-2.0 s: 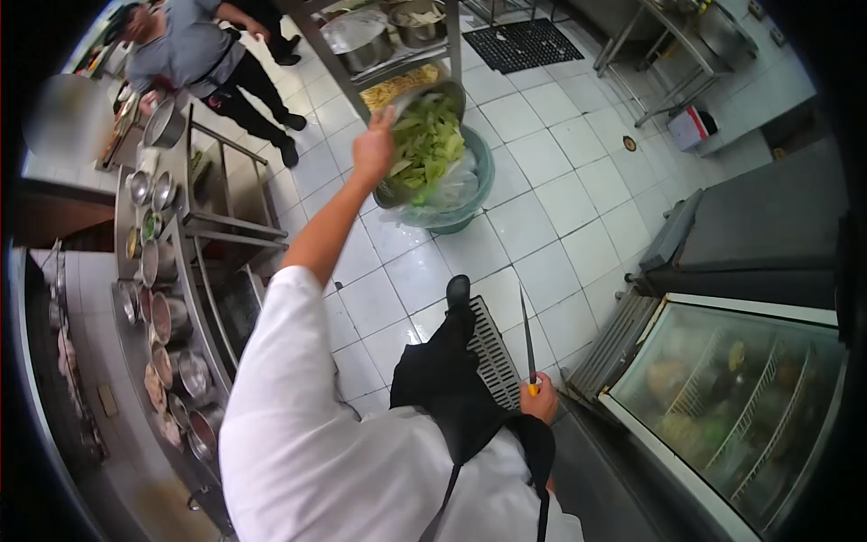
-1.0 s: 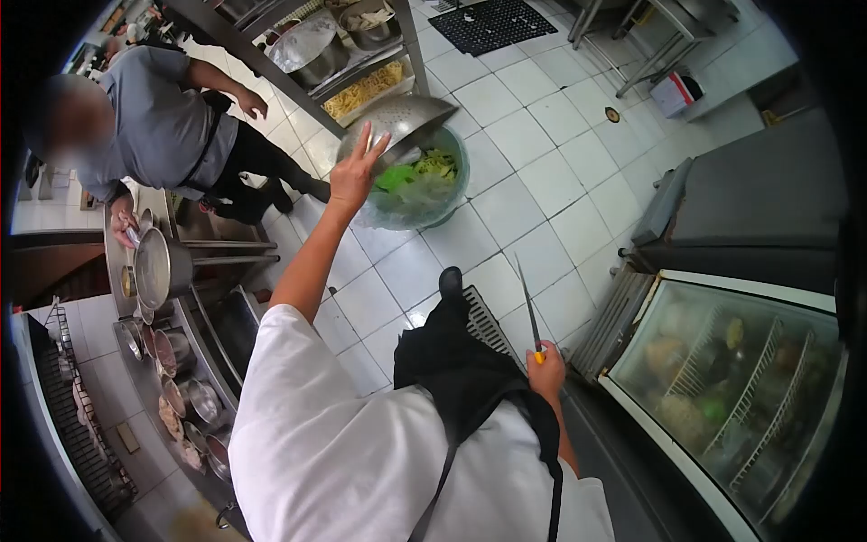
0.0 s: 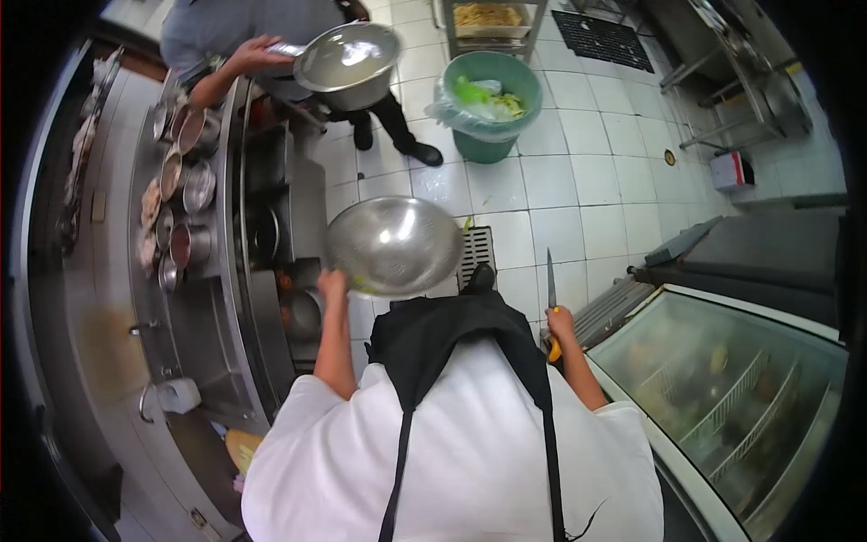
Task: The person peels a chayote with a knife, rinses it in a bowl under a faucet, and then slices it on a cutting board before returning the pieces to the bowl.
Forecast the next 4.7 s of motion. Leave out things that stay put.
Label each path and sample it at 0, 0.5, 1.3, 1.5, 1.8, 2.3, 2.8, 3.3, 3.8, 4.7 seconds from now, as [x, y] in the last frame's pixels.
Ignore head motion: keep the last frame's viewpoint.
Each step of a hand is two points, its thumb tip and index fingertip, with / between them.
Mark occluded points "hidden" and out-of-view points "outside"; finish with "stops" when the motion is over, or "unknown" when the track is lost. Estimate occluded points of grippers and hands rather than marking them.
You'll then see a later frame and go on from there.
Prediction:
steel colander bowl: [394, 247] [214, 367] [218, 357] [214, 362] [213, 366] [221, 358] [221, 355] stops
yellow-handled knife: [551, 298] [422, 293] [234, 314] [232, 312] [224, 305] [217, 294] [221, 292] stops
small bunch of green peel scraps: hidden [209, 416] [209, 416] [209, 416] [209, 416] [233, 398] [227, 400] [240, 414] [217, 410] hidden
left hand: [338, 271]/[337, 273] [206, 429]/[200, 425] [238, 408]/[236, 407] [238, 405]/[235, 405] [223, 407]/[212, 411] [250, 393]/[241, 382] [252, 402]/[247, 390] [263, 414]/[255, 403] [230, 398]/[234, 395] [237, 405]/[233, 408]
right hand: [546, 309]/[549, 316] [441, 311]/[447, 298] [241, 335]/[258, 330] [232, 324]/[250, 326] [237, 329]/[243, 324] [234, 320]/[236, 315] [237, 318]/[239, 313] stops

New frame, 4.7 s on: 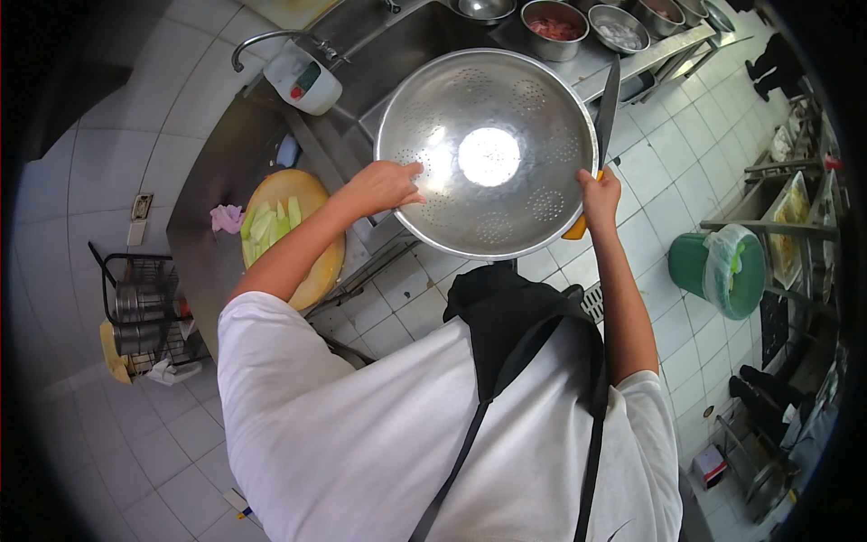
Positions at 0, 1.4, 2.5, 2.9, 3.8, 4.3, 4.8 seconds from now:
steel colander bowl: [486, 153] [453, 98] [430, 106] [437, 112] hidden hidden hidden
yellow-handled knife: [604, 140] [548, 99] [662, 297] [633, 377] [647, 346] stops
left hand: [420, 199]/[401, 191] [382, 177]/[393, 182] [410, 138]/[404, 144] [426, 119]/[427, 124] [626, 291]/[623, 283] [619, 289]/[615, 285] [619, 285]/[614, 283]
right hand: [580, 172]/[583, 171] [510, 127]/[526, 123] [642, 315]/[641, 321] [622, 375]/[613, 377] [643, 343]/[640, 340] stops

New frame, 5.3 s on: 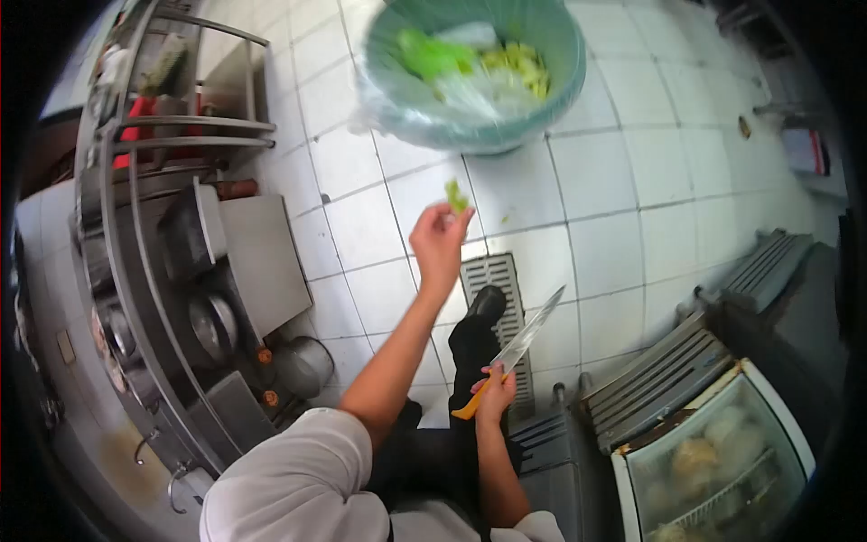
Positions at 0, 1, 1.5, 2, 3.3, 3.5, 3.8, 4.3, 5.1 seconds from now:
yellow-handled knife: [516, 348] [399, 429] [280, 494] [184, 472] [162, 451] [166, 464] [160, 481] [174, 463] [187, 483]
chrome faucet handle: hidden [151, 438] [158, 420] [158, 420] [158, 420] [158, 420] [158, 420] [150, 432] [155, 441]
left hand: [471, 214]/[454, 204] [152, 444]/[146, 440] [161, 421]/[159, 420] [163, 442]/[166, 437] [177, 423]/[175, 412] [185, 421]/[179, 413] [180, 421]/[177, 410] [145, 432]/[147, 431] outside
right hand: [500, 363]/[494, 366] [422, 469]/[439, 464] [301, 515]/[314, 517] [188, 478]/[191, 474] [173, 457]/[174, 452] [172, 468]/[169, 463] [164, 489]/[160, 483] [182, 480]/[190, 476] [207, 492]/[209, 490]

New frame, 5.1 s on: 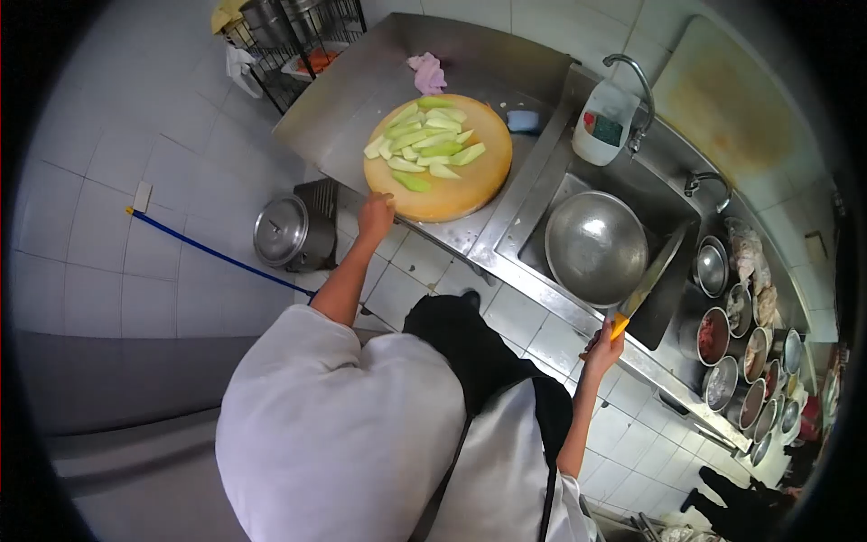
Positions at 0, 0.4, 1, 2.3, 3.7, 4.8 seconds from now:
yellow-handled knife: [642, 289] [613, 302] [474, 206] [472, 215] [463, 201] [456, 197]
green chayote wedge: [412, 182] [417, 185] [467, 177] [484, 174] [478, 193] [479, 193]
left hand: [392, 205]/[393, 195] [410, 190]/[414, 177] [467, 184]/[464, 173] [483, 183]/[483, 160] [485, 180]/[483, 175] [485, 175]/[483, 176]
right hand: [609, 318]/[606, 324] [584, 336]/[588, 334] [464, 246]/[476, 246] [453, 238]/[467, 239] [436, 229]/[449, 232] [426, 228]/[437, 232]

